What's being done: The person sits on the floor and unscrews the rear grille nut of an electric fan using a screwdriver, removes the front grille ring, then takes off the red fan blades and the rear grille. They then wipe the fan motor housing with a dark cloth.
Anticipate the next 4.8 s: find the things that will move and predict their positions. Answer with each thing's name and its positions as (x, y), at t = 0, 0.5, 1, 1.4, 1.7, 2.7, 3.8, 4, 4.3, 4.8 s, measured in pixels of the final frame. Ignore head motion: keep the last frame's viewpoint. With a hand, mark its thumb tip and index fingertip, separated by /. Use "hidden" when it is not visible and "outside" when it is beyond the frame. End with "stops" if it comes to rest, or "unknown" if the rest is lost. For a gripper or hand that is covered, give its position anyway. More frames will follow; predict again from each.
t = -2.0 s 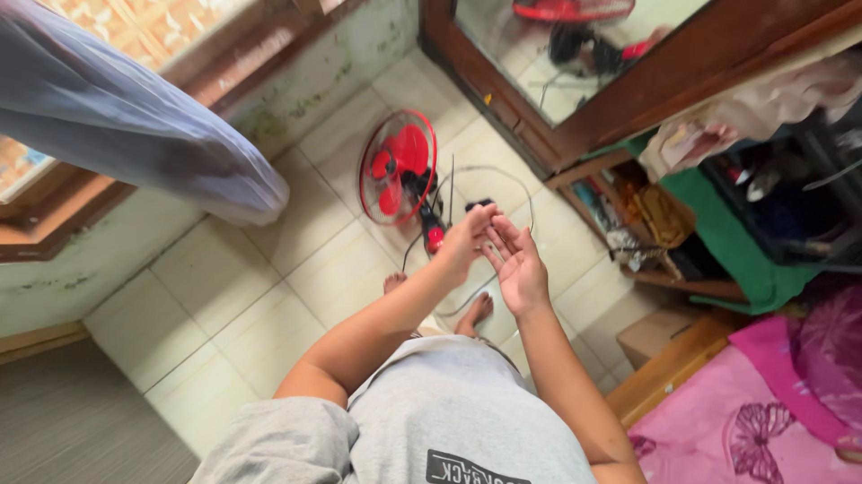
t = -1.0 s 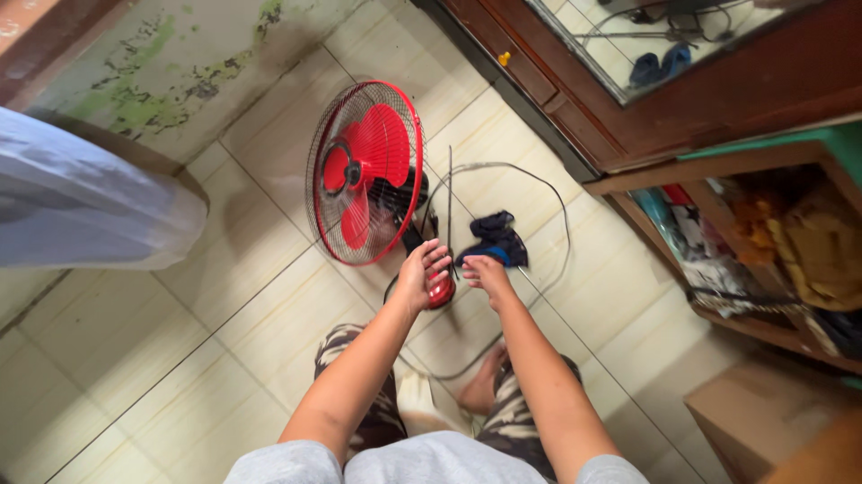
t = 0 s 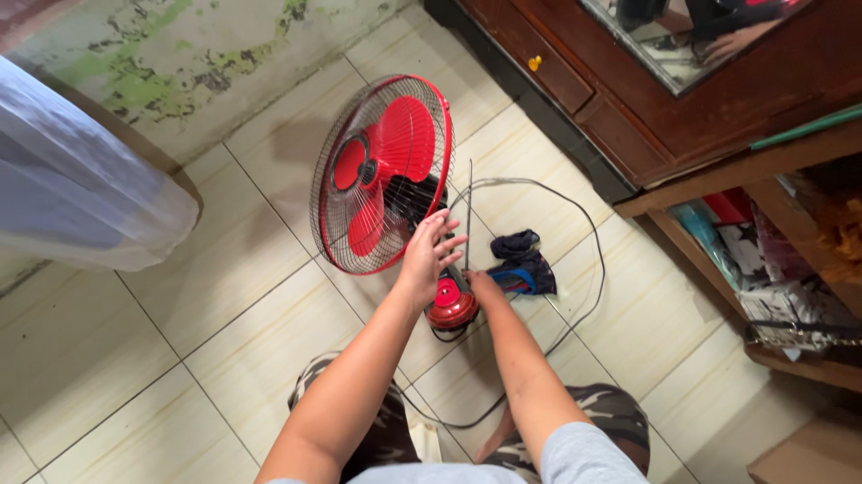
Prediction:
red and black electric fan: (401, 196) (401, 196) (403, 202) (397, 202) (398, 220) (425, 279) (445, 276) stops
long screwdriver: (469, 229) (476, 237) (488, 246) (493, 288) (474, 311) (514, 371) (532, 399) (532, 413) (515, 407) (505, 404)
left hand: (437, 220)/(447, 213) (445, 217)/(458, 211) (436, 198)/(442, 189) (390, 200)/(386, 187) (408, 241)/(376, 203) (453, 233)/(437, 224) (466, 190)/(474, 175) (467, 192)/(475, 177) (464, 195)/(470, 178) (463, 194)/(468, 178)
right hand: (459, 273)/(452, 263) (464, 288)/(465, 276) (488, 253)/(477, 253) (442, 274)/(472, 256) (436, 306)/(458, 277) (516, 360)/(538, 329) (536, 404)/(551, 372) (536, 412)/(551, 381) (529, 410)/(546, 379) (532, 406)/(542, 376)

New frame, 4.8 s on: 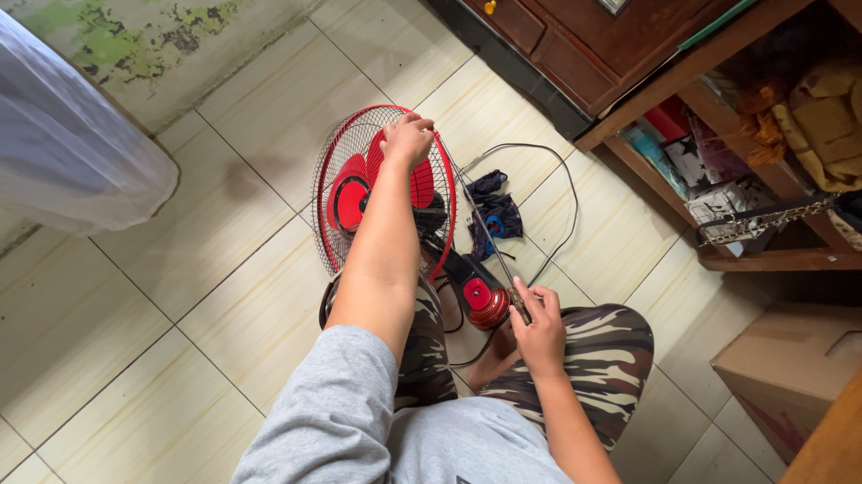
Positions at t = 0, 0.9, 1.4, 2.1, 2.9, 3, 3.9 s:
long screwdriver: (488, 235) (498, 213) (492, 239) (491, 233) (485, 240) stops
left hand: (429, 134)/(432, 121) (433, 136)/(430, 112) (430, 137)/(434, 125) (425, 139)/(431, 125) (430, 140)/(432, 126) (430, 141)/(433, 125) (462, 155)/(422, 119)
right hand: (511, 309)/(517, 279) (529, 281)/(537, 262) (523, 306)/(532, 288) (520, 302)/(531, 282) (511, 300)/(513, 298) (512, 299)/(506, 302) (487, 285)/(508, 281)

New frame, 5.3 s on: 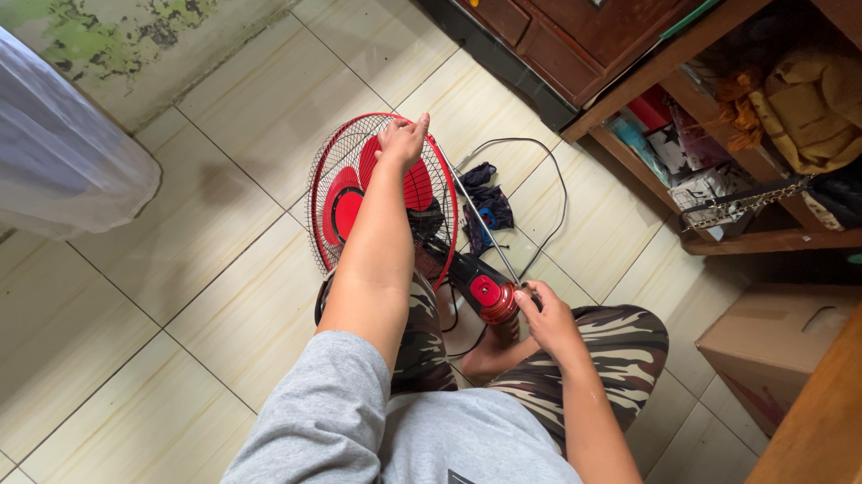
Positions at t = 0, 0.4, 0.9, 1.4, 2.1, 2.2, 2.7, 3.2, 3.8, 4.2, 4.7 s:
left hand: (430, 112)/(425, 126) (433, 113)/(426, 126) (430, 116)/(423, 125) (429, 118)/(423, 124) (446, 162)/(413, 124) (446, 163)/(414, 125) (442, 162)/(405, 121) (445, 167)/(412, 130) (437, 160)/(406, 128) stops
right hand: (517, 293)/(520, 291) (520, 290)/(527, 284) (520, 286)/(515, 282) (511, 288)/(502, 283) (499, 295)/(504, 269) (512, 298)/(499, 276) (514, 293)/(518, 267) (531, 296)/(533, 263) (521, 300)/(526, 271) (516, 297)/(520, 297) (530, 292)/(526, 285)

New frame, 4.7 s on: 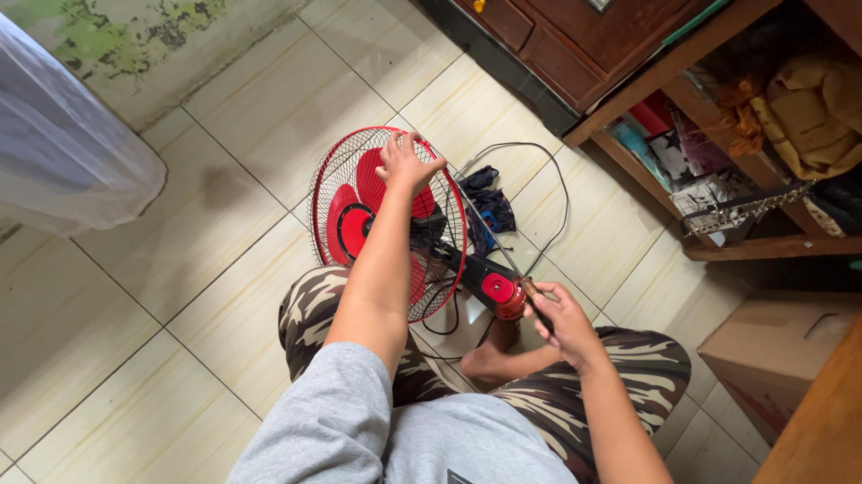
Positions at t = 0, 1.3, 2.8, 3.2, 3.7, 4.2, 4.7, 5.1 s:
red and black electric fan: (419, 234) (425, 236) (417, 249) (415, 245) (415, 240) (417, 240) (426, 244) (432, 246)
long screwdriver: (501, 250) (502, 243) (504, 267) (509, 251) (504, 256) (489, 263) (500, 271) (524, 287)
left hand: (445, 167)/(416, 135) (450, 166)/(415, 133) (432, 172)/(439, 174) (433, 169)/(442, 168) (428, 165)/(436, 163) (434, 166)/(437, 163) (443, 175)/(448, 173) (462, 182)/(470, 180)
right hand: (538, 296)/(534, 289) (536, 292)/(538, 284) (549, 337)/(546, 313) (551, 317)/(560, 300) (548, 307)/(549, 295) (532, 328)/(525, 320) (536, 329)/(535, 316) (561, 363)/(555, 347)

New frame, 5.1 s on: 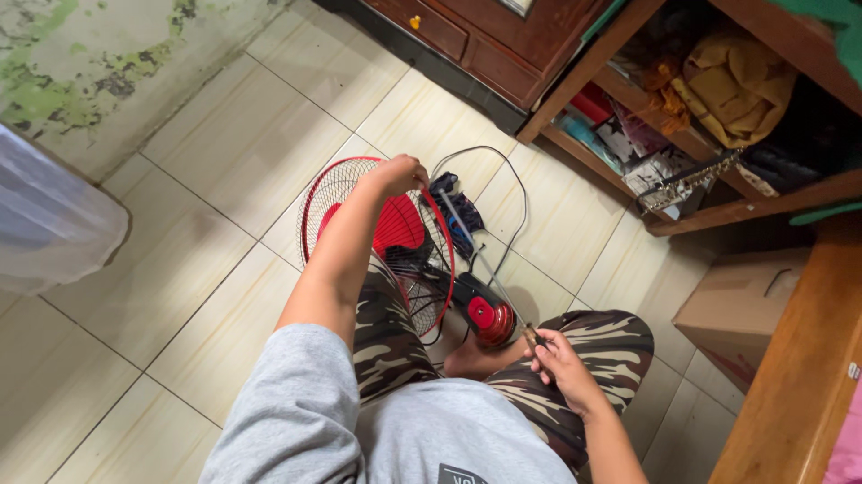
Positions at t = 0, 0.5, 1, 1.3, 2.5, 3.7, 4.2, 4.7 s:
long screwdriver: (496, 281) (490, 288) (490, 283) (488, 278) (502, 274) (499, 275) (498, 268) (515, 270)
left hand: (422, 188)/(429, 185) (437, 177)/(443, 179) (438, 179)/(443, 179) (439, 179)/(443, 179) (442, 181)/(450, 181) (440, 187)/(446, 184) (434, 178)/(442, 176) (433, 175)/(439, 174)
right hand: (539, 349)/(533, 335) (521, 354)/(520, 337) (520, 352)/(520, 336) (526, 348)/(521, 334) (529, 343)/(541, 319) (552, 320)/(529, 336) (528, 325)/(536, 327) (539, 323)/(557, 305)

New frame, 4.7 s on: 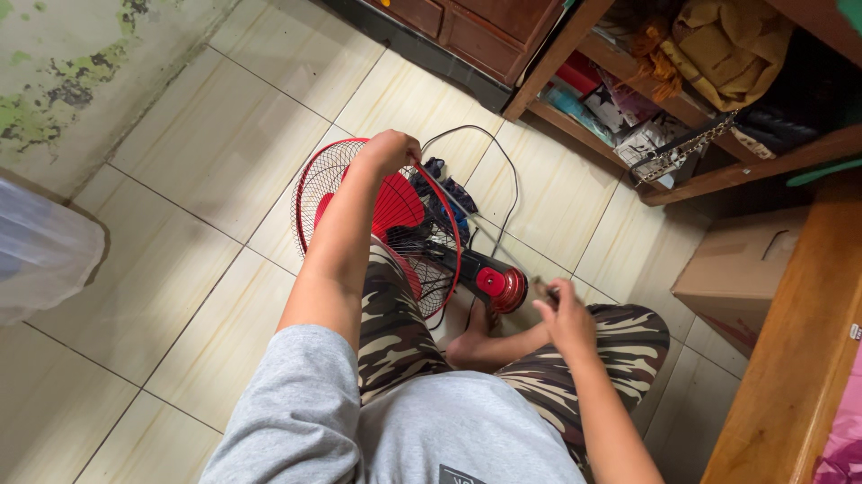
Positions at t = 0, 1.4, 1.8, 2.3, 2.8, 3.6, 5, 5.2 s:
long screwdriver: (505, 253) (478, 243) (484, 244) (480, 248) (482, 247) (480, 243) (480, 249) (486, 242)
right hand: (532, 304)/(550, 284) (527, 292)/(523, 297) (523, 290)/(525, 295) (528, 307)/(520, 286) (532, 299)/(527, 284) (522, 308)/(532, 290) (525, 317)/(521, 293) (528, 303)/(535, 279)

